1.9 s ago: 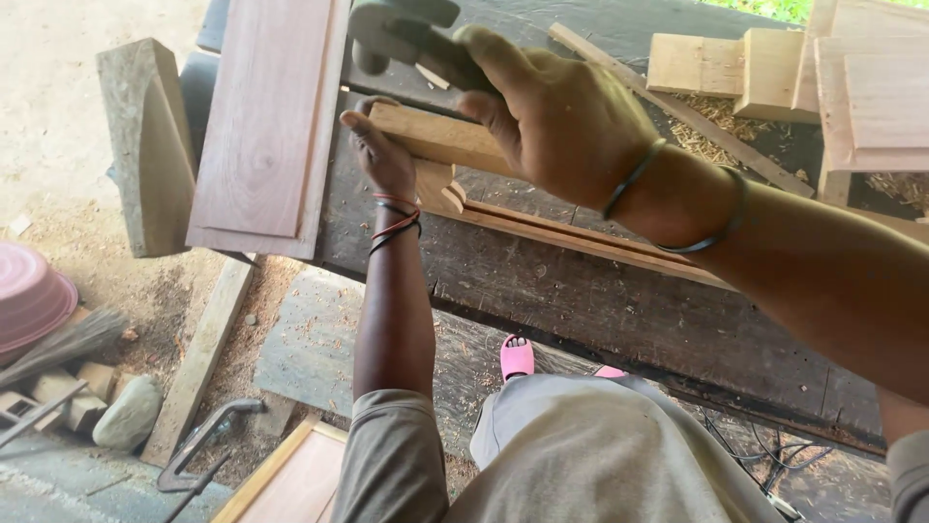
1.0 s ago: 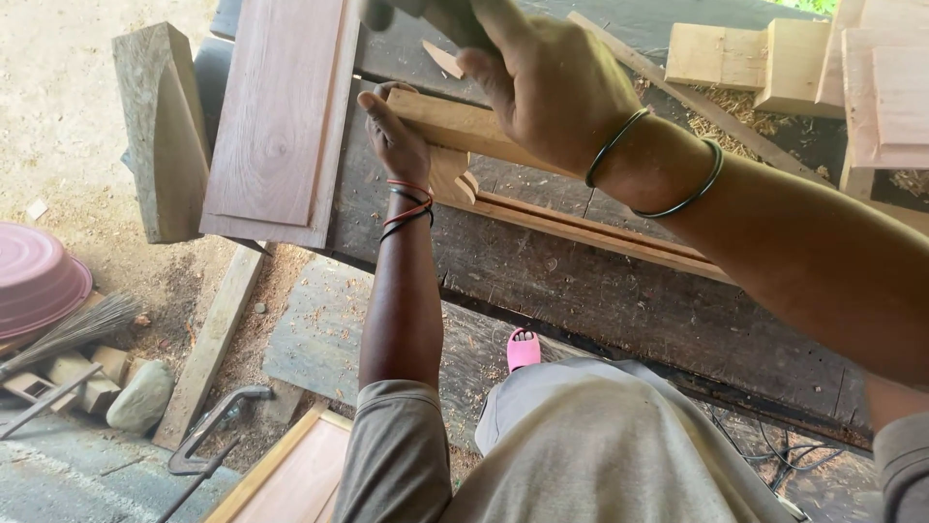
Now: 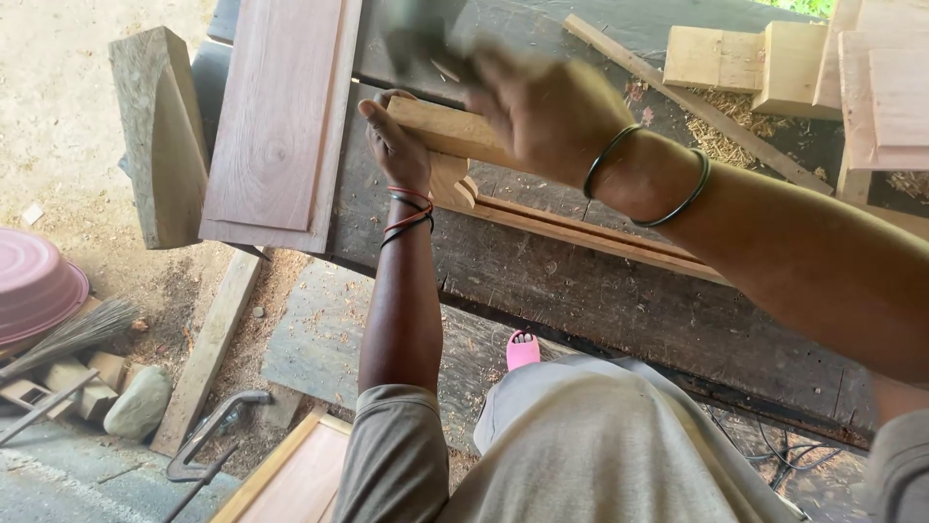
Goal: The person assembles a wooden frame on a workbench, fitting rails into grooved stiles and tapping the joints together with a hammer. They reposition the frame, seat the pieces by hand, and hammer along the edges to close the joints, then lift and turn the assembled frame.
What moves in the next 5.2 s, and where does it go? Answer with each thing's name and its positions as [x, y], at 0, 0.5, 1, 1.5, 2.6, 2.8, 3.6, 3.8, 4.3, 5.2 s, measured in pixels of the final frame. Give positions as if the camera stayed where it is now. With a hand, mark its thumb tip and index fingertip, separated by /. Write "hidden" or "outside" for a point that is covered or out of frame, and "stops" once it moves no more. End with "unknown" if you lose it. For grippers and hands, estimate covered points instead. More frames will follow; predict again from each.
claw hammer: [443, 58] [437, 54] [449, 92] [449, 98] [602, 78] [905, 79] outside outside outside outside
wooden frame: [610, 240] [611, 240] [615, 238] [614, 242] [647, 234] [670, 173] [752, 178] [768, 191] [779, 191] [788, 184]
left hand: [362, 110]/[411, 107] [359, 110]/[409, 105] [359, 108]/[409, 101] [361, 110]/[411, 103] [420, 83]/[409, 65] [565, 119]/[546, 101] [848, 250]/[845, 191] [853, 254]/[854, 198] [856, 251]/[854, 198] [848, 248]/[855, 197]
right hand: [475, 106]/[479, 78] [478, 106]/[479, 85] [468, 115]/[474, 86] [468, 127]/[478, 105] [618, 115]/[638, 110] [897, 133]/outside outside outside outside outside

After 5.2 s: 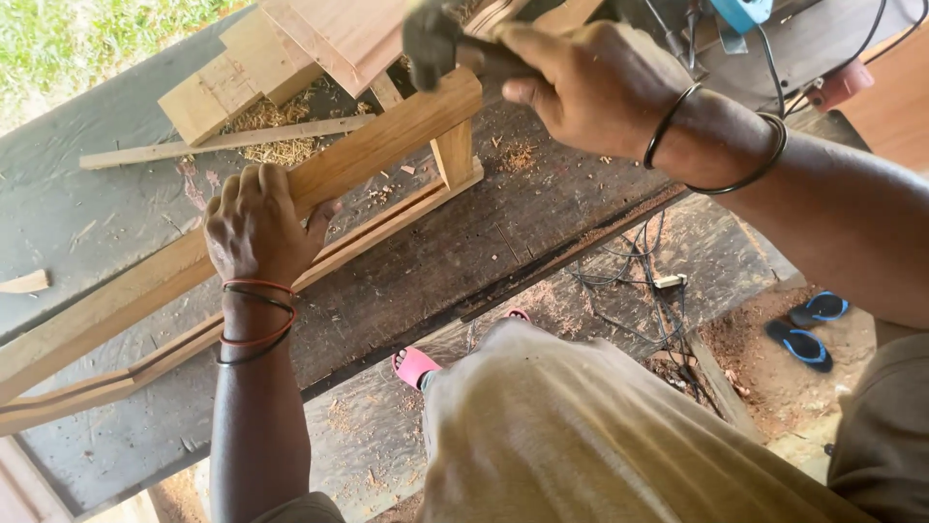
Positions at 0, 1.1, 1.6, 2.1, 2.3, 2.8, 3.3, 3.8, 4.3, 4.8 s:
claw hammer: [479, 57] [479, 73] [488, 91] [490, 94] [491, 95] [554, 66] [565, 321] [577, 317] [509, 293] [329, 306]
wooden frame: [203, 250] [208, 257] [206, 247] [199, 260] [197, 261] [221, 209] [201, 189] [185, 205] [215, 203] [198, 292]
left hand: [340, 205]/[282, 185] [341, 207]/[284, 189] [340, 205]/[284, 186] [339, 209]/[279, 194] [337, 212]/[280, 195] [222, 267]/[161, 242] [183, 242]/[151, 196] [177, 232]/[149, 197] [188, 244]/[160, 201] [39, 441]/outside
right hand: [506, 85]/[507, 35] [505, 94]/[505, 50] [504, 124]/[510, 89] unknown

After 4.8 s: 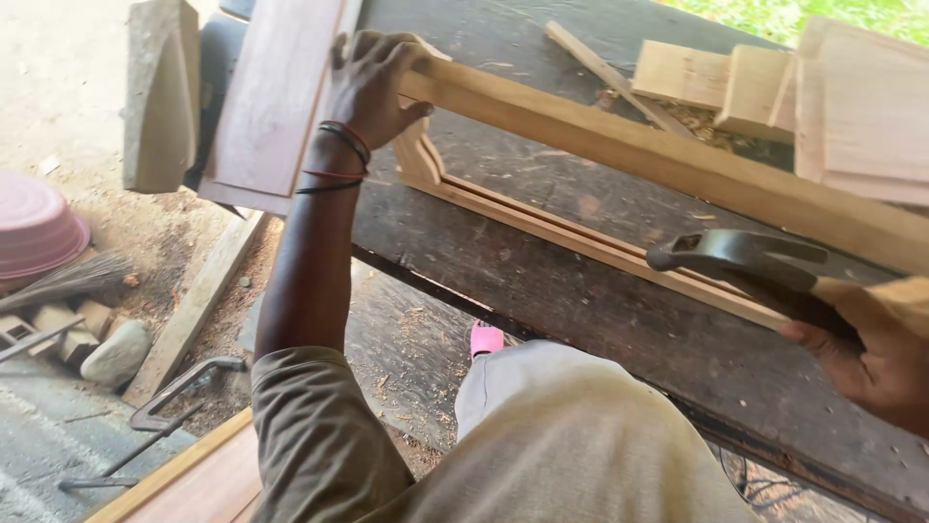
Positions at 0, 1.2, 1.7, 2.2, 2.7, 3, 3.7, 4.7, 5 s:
claw hammer: [777, 285] [430, 80] [431, 72] [436, 51] [439, 59] [476, 75] [632, 181] [555, 132] [555, 132]
wooden frame: [653, 157] [545, 177] [546, 170] [551, 173] [550, 172] [572, 177] [549, 317] [546, 247] [602, 152]
left hand: [440, 108]/[432, 58] [401, 144]/[374, 80] [403, 146]/[379, 87] [403, 143]/[379, 86] [404, 140]/[380, 83] [399, 141]/[380, 87] [349, 238]/[370, 221] [344, 172]/[372, 168] [391, 88]/[428, 92]
right hand: [787, 330]/[793, 300] [461, 113]/[460, 72] [458, 104]/[452, 56] [454, 96]/[455, 51] [456, 107]/[457, 55] [495, 108]/[496, 74] [672, 234]/[688, 221] [645, 322]/[638, 274] [719, 227]/[739, 174]

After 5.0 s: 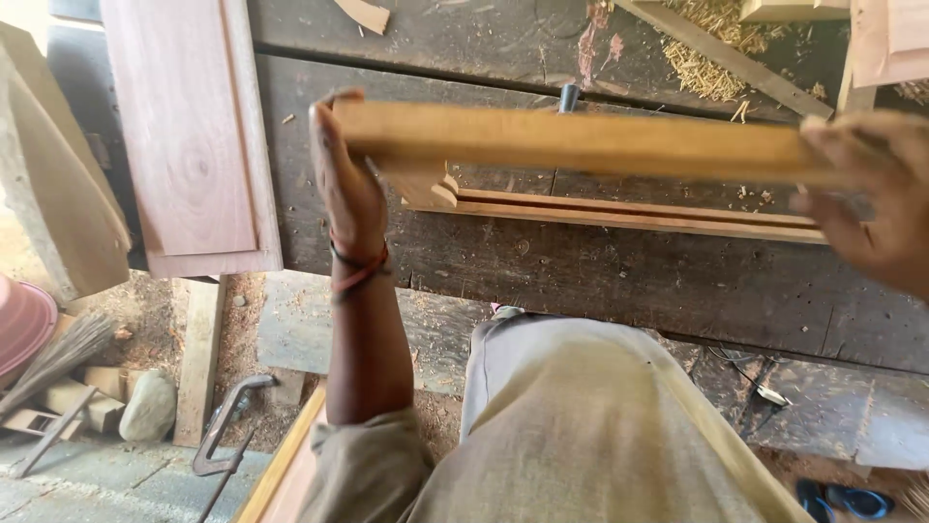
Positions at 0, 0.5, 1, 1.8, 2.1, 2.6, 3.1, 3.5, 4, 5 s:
claw hammer: [569, 99] [569, 99] [569, 99] [569, 99] [569, 99] [569, 99] [588, 138] [602, 130] [704, 296] [634, 382]
wooden frame: [624, 145] [718, 24] [725, 15] [694, 61] [682, 119] [693, 145] [691, 38] [659, 31] [616, 99] [616, 186]
left hand: [307, 123]/[356, 100] [408, 89]/[379, 44] [426, 73]/[388, 33] [328, 90]/[270, 37] [350, 46]/outside [441, 98]/[403, 48] [450, 80]/[411, 15] [415, 64]/[421, 12] [386, 129]/[394, 88] [413, 200]/[397, 148]
right hand: [783, 204]/[808, 133] [766, 59]/outside [739, 53]/outside [751, 100]/[796, 33] [744, 162]/[794, 96] [630, 256]/[637, 229] [600, 162]/[608, 121] [615, 155]/[627, 133] [663, 321]/[682, 330] [595, 385]/[606, 385]

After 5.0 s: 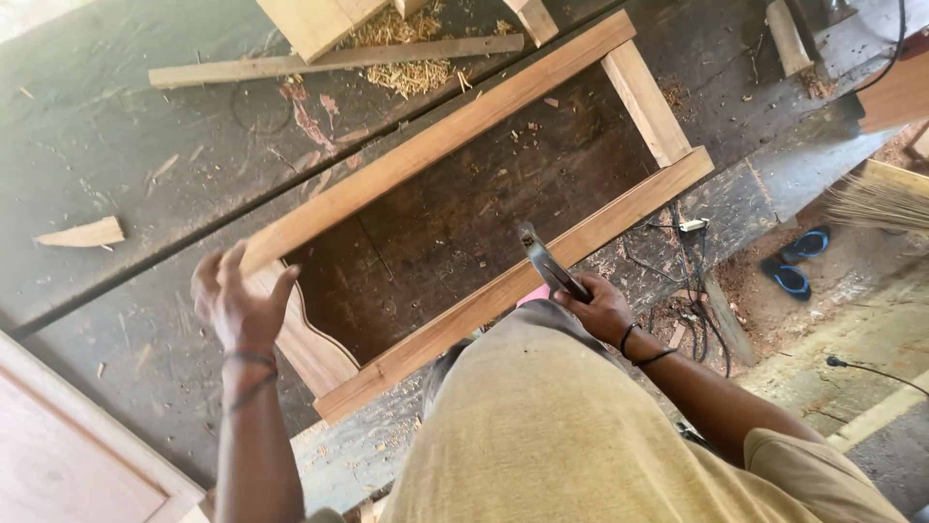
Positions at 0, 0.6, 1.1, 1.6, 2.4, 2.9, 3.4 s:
claw hammer: [557, 276] [602, 261] [629, 340] [252, 389] [375, 372] [591, 229] [721, 128]
wooden frame: [443, 138] [512, 269] [508, 109] [473, 69] [431, 98] [404, 106] outside
left hand: [299, 278]/[248, 250] [371, 390]/[325, 351] [278, 364]/[226, 362] [245, 315]/[157, 307] [249, 319]/[177, 312] [240, 314]/[175, 310] [313, 167]/[257, 138]
right hand: [557, 295]/[567, 286] [588, 278]/[592, 260] [576, 265]/[563, 229] [326, 309]/[323, 262] [426, 280]/[420, 252] [585, 241]/[588, 222] [663, 176]/[670, 166]

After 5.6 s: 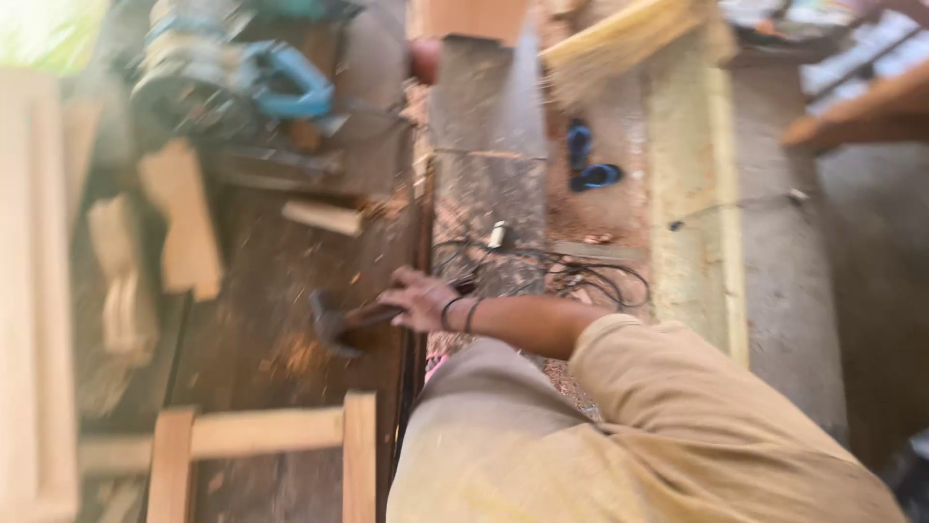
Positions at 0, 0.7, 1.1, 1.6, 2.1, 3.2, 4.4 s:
claw hammer: [366, 315] [414, 264] [416, 265] [421, 269] [421, 270] [401, 259] [216, 325]
wooden frame: hidden outside [208, 519] [213, 519] outside outside outside
right hand: [395, 324]/[381, 301] [434, 280]/[424, 250] [439, 283]/[430, 251] [443, 286]/[435, 255] [443, 286]/[434, 257] [425, 268]/[418, 243] [273, 320]/[266, 276]

